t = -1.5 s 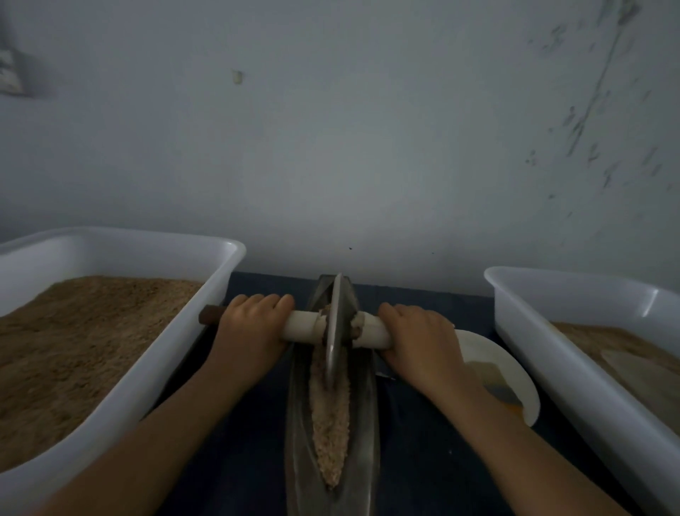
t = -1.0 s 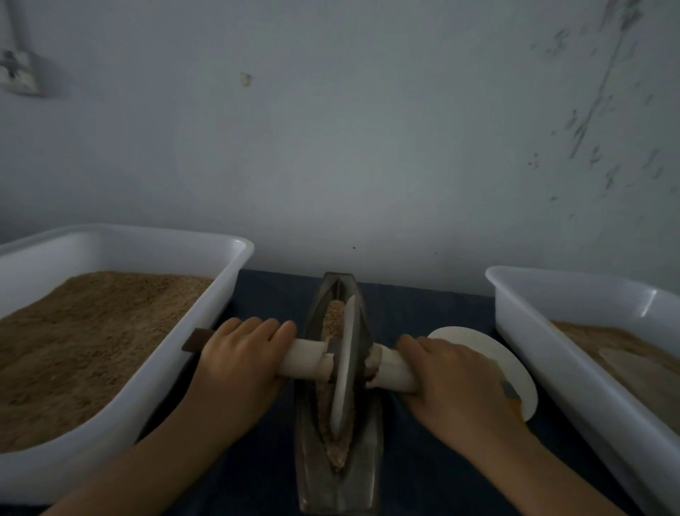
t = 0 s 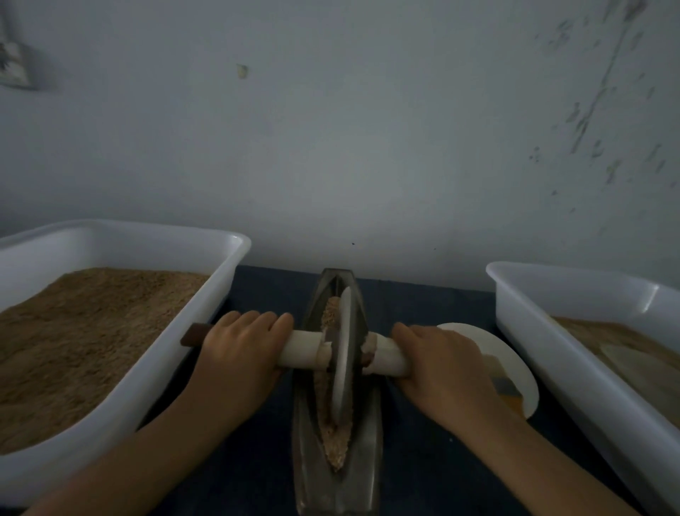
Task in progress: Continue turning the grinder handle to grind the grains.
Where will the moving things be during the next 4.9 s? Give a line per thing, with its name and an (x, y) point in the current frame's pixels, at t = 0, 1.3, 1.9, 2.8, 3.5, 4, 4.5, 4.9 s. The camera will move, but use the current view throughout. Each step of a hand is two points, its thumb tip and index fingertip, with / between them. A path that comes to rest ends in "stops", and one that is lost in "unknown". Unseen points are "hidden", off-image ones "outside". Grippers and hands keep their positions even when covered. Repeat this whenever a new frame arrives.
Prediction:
metal grinding wheel with wrapped wooden handle: (344, 353) (344, 362) (342, 312) (340, 321) (345, 363) (341, 316) (341, 347) (340, 346)
left hand: (279, 384)/(282, 350) (274, 395)/(283, 356) (299, 316)/(293, 301) (292, 333)/(288, 314) (271, 404)/(280, 361) (292, 331)/(288, 314) (278, 384)/(281, 346) (278, 379)/(279, 348)
right hand: (383, 369)/(392, 354) (387, 393)/(402, 369) (378, 320)/(383, 306) (379, 331)/(385, 319) (385, 374)/(399, 361) (377, 325)/(384, 311) (382, 359)/(390, 344) (382, 355)/(389, 342)

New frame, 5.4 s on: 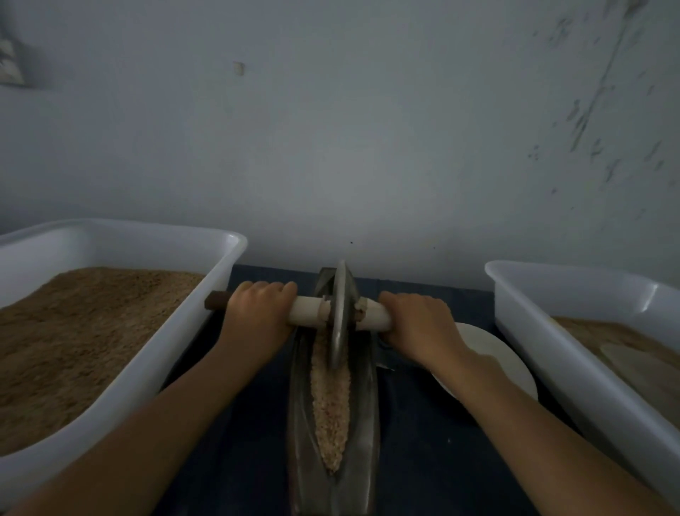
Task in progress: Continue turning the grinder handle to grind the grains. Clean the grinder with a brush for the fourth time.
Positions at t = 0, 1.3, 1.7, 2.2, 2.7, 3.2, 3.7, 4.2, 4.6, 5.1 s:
metal grinding wheel with wrapped wooden handle: (340, 313) (339, 332) (343, 358) (343, 307) (336, 311) stops
orange-handled brush: (507, 388) (507, 388) (507, 388) (510, 410) (512, 427) (554, 393) (448, 297) (340, 348) (284, 360) (278, 359)
left hand: (293, 317)/(288, 305) (280, 363)/(279, 334) (271, 403)/(276, 361) (299, 303)/(293, 292) (297, 310)/(292, 294) (296, 314)/(290, 298) stops
right hand: (378, 321)/(380, 307) (376, 341)/(384, 329) (385, 369)/(394, 356) (380, 318)/(383, 305) (469, 370)/(462, 342) (540, 389)/(503, 394) (474, 266)/(448, 307) (387, 281)/(394, 333) (336, 316)/(340, 349) (340, 315)/(343, 346)

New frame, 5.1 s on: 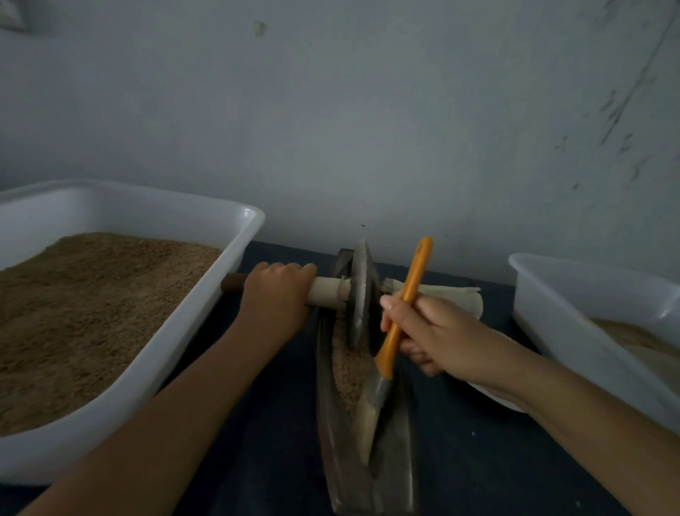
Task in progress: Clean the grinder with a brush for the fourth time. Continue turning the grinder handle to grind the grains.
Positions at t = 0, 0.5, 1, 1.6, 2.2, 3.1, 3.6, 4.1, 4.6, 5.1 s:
metal grinding wheel with wrapped wooden handle: (360, 294) (360, 295) (361, 298) (364, 331) (361, 351) (363, 348) (362, 348) (361, 347) stops
orange-handled brush: (390, 349) (402, 346) (565, 303) (633, 280) (390, 242) (384, 273) (391, 269) (426, 268) (569, 309) (521, 424)
left hand: (315, 291)/(308, 278) (316, 291)/(309, 278) (315, 303)/(311, 283) (293, 357)/(301, 326) (280, 386)/(301, 337) (282, 382)/(298, 342) stops
right hand: (378, 299)/(376, 332) (393, 295)/(390, 328) (581, 261)/(556, 290) (668, 243)/(638, 273) (391, 223)/(382, 248) (373, 262)/(370, 283) (384, 244)/(375, 270) (437, 244)/(417, 264) (562, 321)/(533, 314) (540, 422)/(487, 371)

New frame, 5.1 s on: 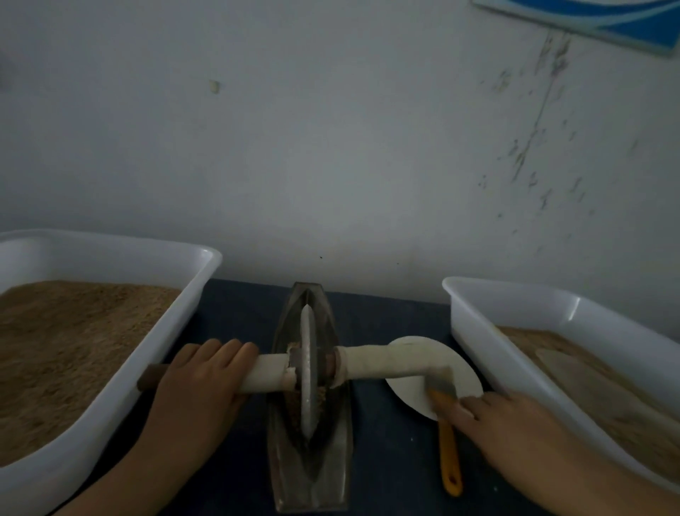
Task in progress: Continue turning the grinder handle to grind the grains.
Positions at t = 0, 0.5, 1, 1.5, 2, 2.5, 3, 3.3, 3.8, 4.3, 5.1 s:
metal grinding wheel with wrapped wooden handle: (308, 369) (309, 370) (315, 351) (314, 338) (311, 359) (314, 340) (318, 368) (310, 331) (315, 369) (310, 332) (313, 357)
orange-handled brush: (446, 426) (451, 390) stops
left hand: (239, 412)/(251, 372) (254, 405)/(256, 374) (271, 319)/(263, 343) (279, 314)/(268, 326) (265, 331)/(259, 353) (274, 311)/(264, 342) (272, 333)/(262, 368) (264, 301)/(254, 331) (274, 337)/(259, 364) (245, 321)/(252, 316) (242, 356)/(243, 347)
right hand: (465, 423)/(421, 383) (347, 391)/(336, 342) (361, 330)/(362, 355) (354, 312)/(363, 344) (363, 331)/(366, 365) (355, 314)/(366, 348) (366, 339)/(376, 380) (356, 305)/(365, 342) (362, 336)/(378, 375) (354, 306)/(367, 341) (359, 329)/(378, 369)

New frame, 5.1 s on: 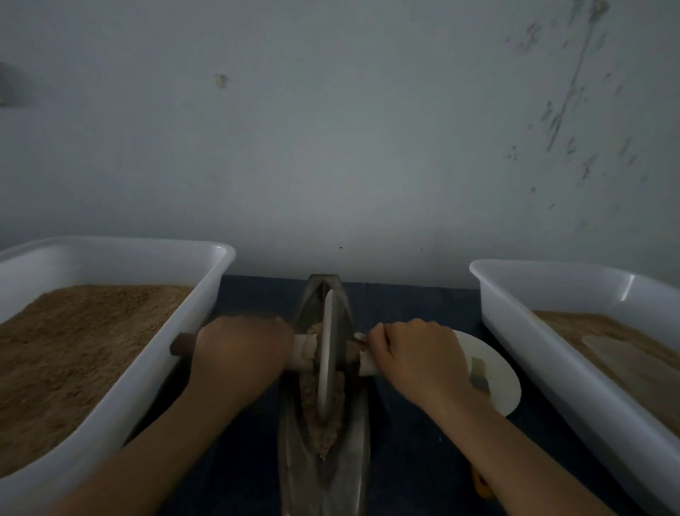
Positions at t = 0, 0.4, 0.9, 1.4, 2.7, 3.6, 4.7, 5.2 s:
metal grinding wheel with wrapped wooden handle: (328, 353) (327, 326) (329, 360) (324, 327) (326, 346) (324, 326) (327, 333) (325, 348)
left hand: (256, 354)/(256, 345) (284, 298)/(276, 334) (270, 349)/(284, 320) (268, 327)/(262, 311) (284, 319)/(270, 352) (292, 296)/(280, 326) (282, 302)/(273, 338) (277, 317)/(264, 348)
right hand: (376, 321)/(399, 364) (372, 302)/(384, 337) (372, 327)/(398, 361) (367, 301)/(380, 336) (367, 315)/(388, 355) (362, 302)/(375, 334) (367, 307)/(382, 345) (372, 315)/(392, 358)

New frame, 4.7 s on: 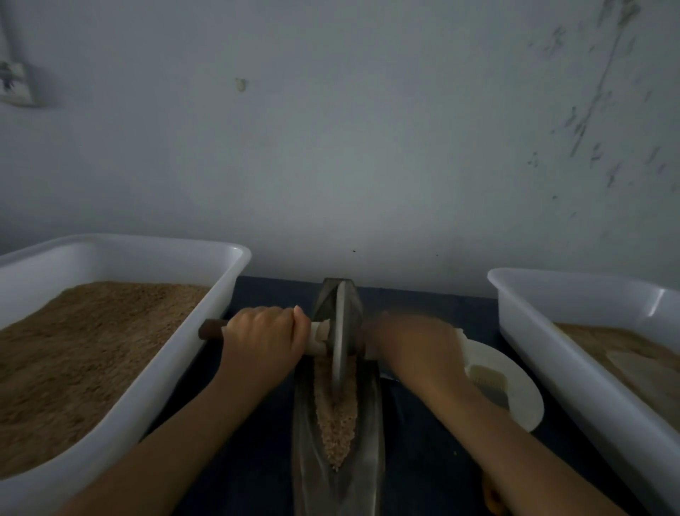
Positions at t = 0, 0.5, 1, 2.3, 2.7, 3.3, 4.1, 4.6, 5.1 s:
metal grinding wheel with wrapped wooden handle: (341, 338) (339, 354) (336, 332) (341, 360) (346, 346) (345, 361) (343, 330) (345, 369) (342, 334)
left hand: (297, 305)/(287, 341) (292, 320)/(278, 351) (297, 301)/(288, 335) (301, 324)/(290, 362) (297, 323)/(285, 338) (305, 324)/(291, 360) (305, 296)/(294, 331) (300, 331)/(285, 375) (298, 328)/(308, 287)
right hand: (382, 314)/(397, 353) (388, 322)/(408, 367) (381, 311)/(395, 346) (390, 327)/(411, 373) (390, 315)/(405, 359) (376, 329)/(390, 372) (374, 304)/(386, 342) (383, 334)/(399, 381) (376, 304)/(388, 343)

